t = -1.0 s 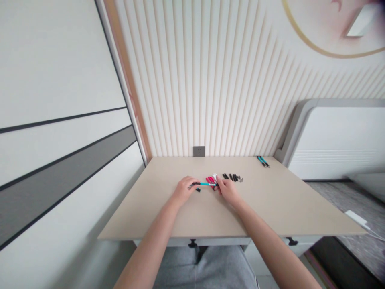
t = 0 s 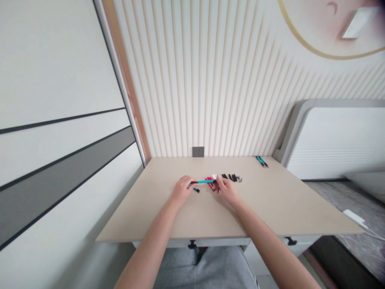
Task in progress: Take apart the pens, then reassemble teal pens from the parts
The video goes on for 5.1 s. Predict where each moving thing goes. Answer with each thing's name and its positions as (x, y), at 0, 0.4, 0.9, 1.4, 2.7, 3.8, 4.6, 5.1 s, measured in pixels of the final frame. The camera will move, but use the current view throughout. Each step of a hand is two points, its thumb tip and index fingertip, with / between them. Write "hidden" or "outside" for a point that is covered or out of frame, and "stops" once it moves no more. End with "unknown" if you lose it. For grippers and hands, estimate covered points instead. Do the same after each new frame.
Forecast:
teal pen with black grip: (203, 182) (203, 181) (203, 182) (203, 181) (200, 176) (186, 176) (195, 181) (196, 180)
left hand: (197, 184)/(198, 183) (197, 184)/(197, 183) (198, 185)/(198, 184) (198, 185)/(198, 184) (195, 181)/(197, 179) (194, 178)/(189, 177) (201, 185)/(198, 184) (203, 184)/(201, 184)
right hand: (217, 175)/(212, 188) (219, 177)/(210, 177) (218, 179)/(211, 180) (219, 177)/(211, 178) (241, 181)/(239, 180) (212, 180)/(211, 180) (207, 187)/(206, 185) (211, 183)/(208, 195)

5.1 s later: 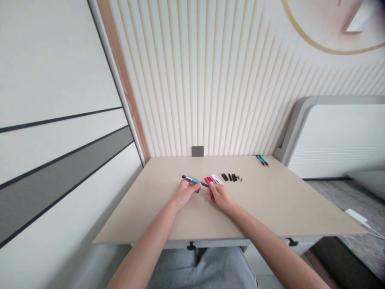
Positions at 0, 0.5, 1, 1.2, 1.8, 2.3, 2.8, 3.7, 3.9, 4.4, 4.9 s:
teal pen with black grip: (195, 181) (194, 182) (194, 181) (195, 182) (194, 181) (203, 179) (202, 180) (201, 189) stops
left hand: (202, 185)/(200, 185) (201, 186)/(198, 185) (201, 186)/(198, 184) (201, 187)/(199, 185) (201, 186)/(199, 185) (194, 178)/(194, 178) (194, 179)/(191, 174) (203, 184)/(200, 173) stops
right hand: (209, 183)/(206, 196) (209, 186)/(207, 197) (209, 187)/(208, 197) (210, 186)/(207, 199) (209, 188)/(207, 196) (217, 182)/(214, 181) (217, 181)/(215, 191) (210, 187)/(209, 196) stops

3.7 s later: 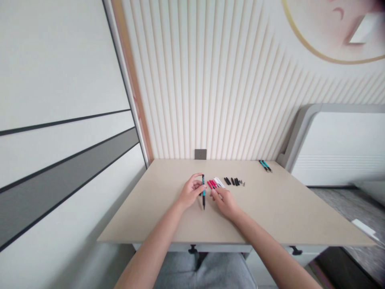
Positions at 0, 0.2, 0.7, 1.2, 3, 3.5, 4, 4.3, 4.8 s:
teal pen with black grip: (204, 192) (204, 194) (204, 193) (204, 193) (272, 167) (269, 164) stops
right hand: (213, 190)/(212, 199) (214, 189)/(213, 198) (214, 190)/(213, 199) (214, 190)/(212, 199) (271, 169)/(270, 173) (273, 167)/(272, 170) (271, 165)/(270, 169) (266, 167)/(265, 168) (231, 179)/(228, 179)

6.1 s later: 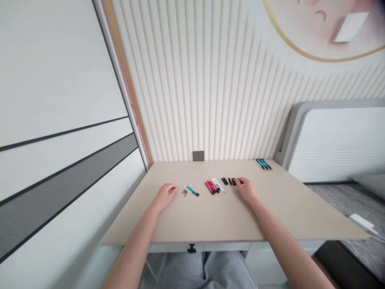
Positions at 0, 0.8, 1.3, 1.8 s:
right hand: (236, 180)/(234, 181) (237, 179)/(234, 181) (238, 180)/(235, 181) (245, 181)/(243, 178)

